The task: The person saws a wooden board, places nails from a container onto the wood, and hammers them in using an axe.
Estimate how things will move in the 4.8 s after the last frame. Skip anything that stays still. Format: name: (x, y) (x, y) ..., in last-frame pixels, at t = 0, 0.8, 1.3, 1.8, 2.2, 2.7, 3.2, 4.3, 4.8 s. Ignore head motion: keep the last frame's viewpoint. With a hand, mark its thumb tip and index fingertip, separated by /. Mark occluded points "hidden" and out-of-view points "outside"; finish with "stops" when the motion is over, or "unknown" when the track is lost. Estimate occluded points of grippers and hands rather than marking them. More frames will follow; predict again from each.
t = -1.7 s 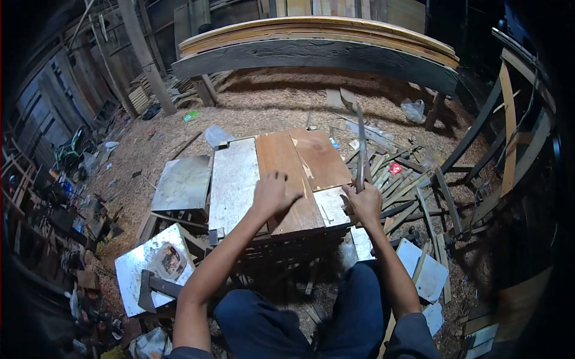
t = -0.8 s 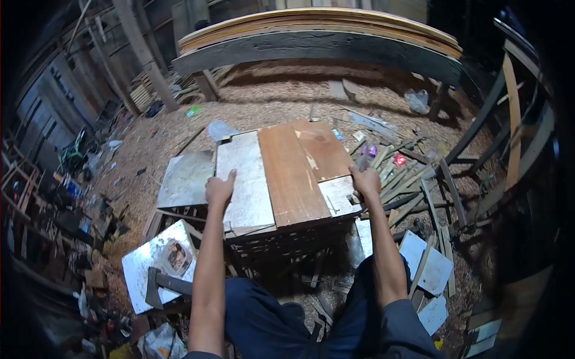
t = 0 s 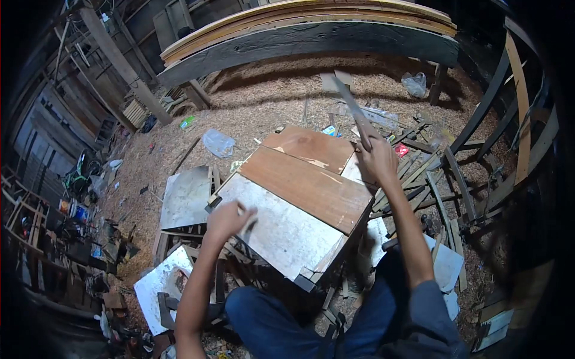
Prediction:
hand saw with wooden handle: (358, 115) (418, 168) (357, 152) (348, 179) (347, 167) (339, 173) (344, 176) (349, 187) (354, 196)
wooden crate with brown and white plywood panels: (295, 193) (304, 204) (287, 198) stops
left hand: (255, 210)/(240, 212) (256, 177)/(232, 176) (245, 183)/(226, 179) (306, 150)/(298, 142) (311, 136)/(307, 137) stops
right hand: (357, 145)/(368, 148) (377, 196)/(387, 180) (349, 203)/(367, 205) (356, 228)/(371, 233) (352, 219)/(365, 219) (347, 223)/(361, 226) (354, 224)/(368, 230) (351, 240)/(365, 247) (357, 256)/(372, 262)

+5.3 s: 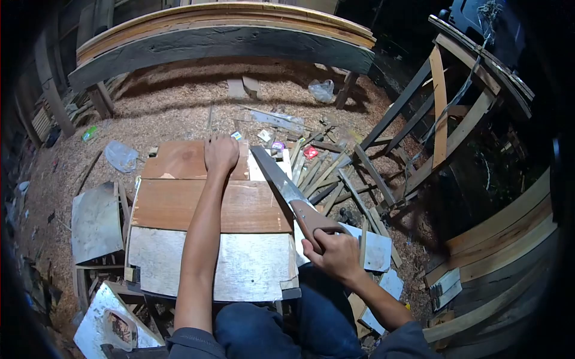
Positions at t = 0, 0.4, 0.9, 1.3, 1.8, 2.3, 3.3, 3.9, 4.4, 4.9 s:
hand saw with wooden handle: (286, 190) (261, 164) (266, 164) (307, 203) (305, 214) (281, 180) (289, 201) (316, 181) (192, 218) (149, 273)
left hand: (233, 138)/(228, 142) (231, 137)/(227, 141) (231, 138)/(228, 142) (234, 139)/(231, 145) (231, 141)/(226, 142) (232, 139)/(226, 142) (223, 141)/(221, 143) (232, 159)/(222, 150) (166, 288)/(162, 281) (141, 286)/(131, 286)
right hand: (304, 243)/(322, 247) (275, 202)/(290, 206) (279, 201)/(293, 202) (327, 253)/(341, 251) (319, 266)/(335, 270) (293, 227)/(311, 232) (306, 254)/(315, 260) (323, 202)/(332, 212) (255, 249)/(252, 243) (189, 281)/(212, 285)

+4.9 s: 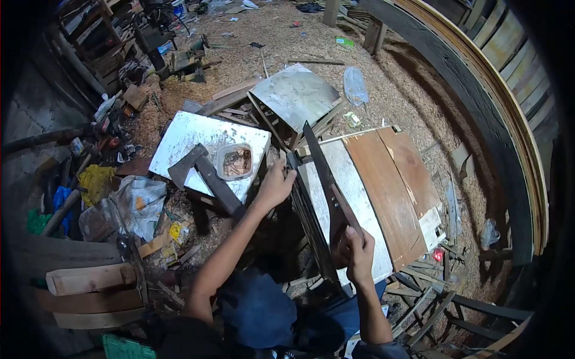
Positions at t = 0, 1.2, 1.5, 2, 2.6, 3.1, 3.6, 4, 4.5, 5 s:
hand saw with wooden handle: (332, 188) (316, 175) (317, 174) (322, 174) (350, 181) (395, 271) (450, 244) (468, 228) (462, 242) (446, 248)
wooden crate with brown and white plywood panels: (373, 202) (373, 202) (373, 202) (373, 202) (373, 202) (373, 202) (373, 202) (373, 202) (373, 202) (361, 208)
left hand: (293, 171)/(283, 160) (284, 167)/(290, 164) (284, 161)/(286, 166) (281, 157)/(279, 158) (293, 160)/(290, 150) (285, 277)/(286, 269) (309, 290)/(315, 283) (367, 229)/(372, 224) (422, 209)/(423, 200) (421, 184)/(420, 155)
right hand: (347, 226)/(348, 244) (326, 221)/(330, 225) (324, 219)/(328, 225) (331, 219)/(334, 228) (337, 224)/(342, 234) (379, 326)/(377, 338) (446, 306)/(432, 319) (461, 258)/(450, 273) (458, 266)/(446, 275) (435, 266)/(427, 280)

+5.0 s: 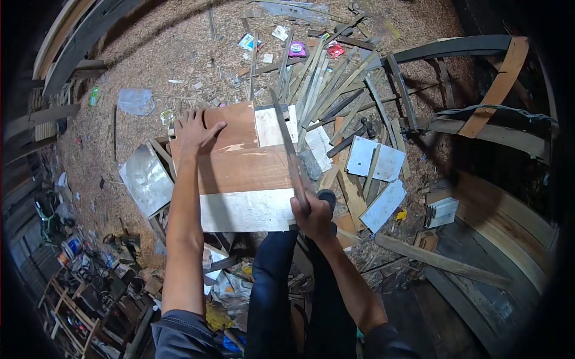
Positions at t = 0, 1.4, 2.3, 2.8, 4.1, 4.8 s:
hand saw with wooden handle: (291, 154) (337, 147) (302, 146) (319, 135) (348, 129) (344, 116)
wooden crate with brown and white plywood panels: (241, 169) (304, 196) (279, 192) (286, 182) (305, 175) (303, 175)
left hand: (225, 125)/(197, 108) (319, 131)/(287, 128) (274, 130)/(246, 136) (292, 115)/(263, 120) (322, 106)/(299, 110) (321, 109)/(297, 112)
right hand: (291, 200)/(303, 204) (332, 184)/(340, 188) (283, 184)/(294, 191) (306, 171)/(314, 178) (343, 161)/(348, 159) (344, 146)/(349, 145)

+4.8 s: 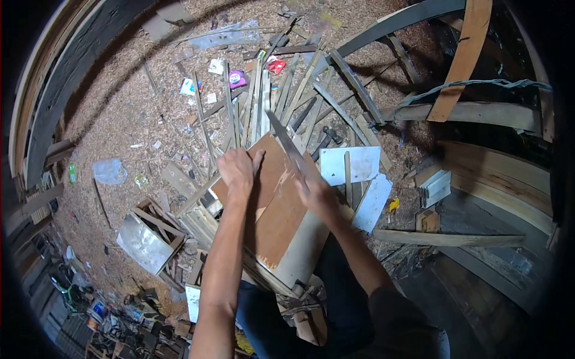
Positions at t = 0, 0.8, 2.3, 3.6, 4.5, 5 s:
hand saw with wooden handle: (290, 151) (292, 152) (298, 171) (295, 174) (288, 160) (307, 185)
wooden crate with brown and white plywood panels: (272, 214) (270, 217) (269, 218) (269, 220) (265, 222) (264, 223)
left hand: (263, 153)/(241, 164) (263, 157)/(239, 168) (263, 163)/(239, 175) (266, 167)/(240, 178) (263, 172)/(239, 182) (258, 175)/(233, 185)
right hand: (297, 184)/(303, 179) (301, 187)/(302, 180) (303, 201)/(305, 195) (294, 207)/(297, 207) (292, 191)/(298, 195) (315, 210)/(312, 221)

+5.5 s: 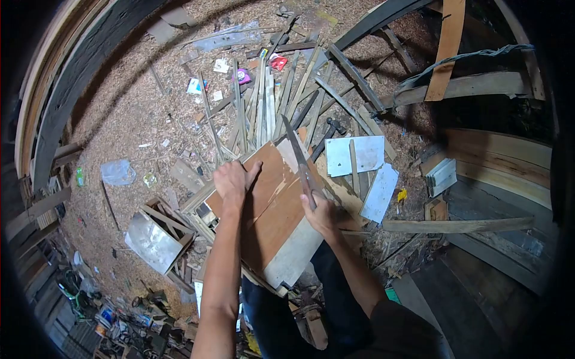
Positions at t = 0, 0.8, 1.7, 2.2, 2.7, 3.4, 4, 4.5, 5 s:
hand saw with wooden handle: (301, 163) (325, 182) (242, 196) (220, 189) (183, 162) (160, 159) (200, 113) (298, 157) (288, 151)
wooden crate with brown and white plywood panels: (271, 211) (273, 212) (217, 220) (217, 220) (217, 220) (216, 221) (200, 195) (251, 200) (235, 206)
left hand: (259, 164)/(236, 175) (257, 166)/(234, 176) (214, 202)/(193, 192) (215, 238)/(199, 229) (224, 263)/(206, 265) (220, 269)/(226, 280) (157, 252)/(172, 246) (179, 237)/(196, 238) (156, 248)/(172, 237)
right hand: (302, 197)/(309, 203) (317, 217)/(321, 221) (261, 239)/(275, 236) (242, 226)/(250, 222) (199, 194)/(206, 184) (180, 182)/(183, 165) (207, 143)/(220, 127) (294, 178)/(302, 163) (280, 173)/(290, 157)

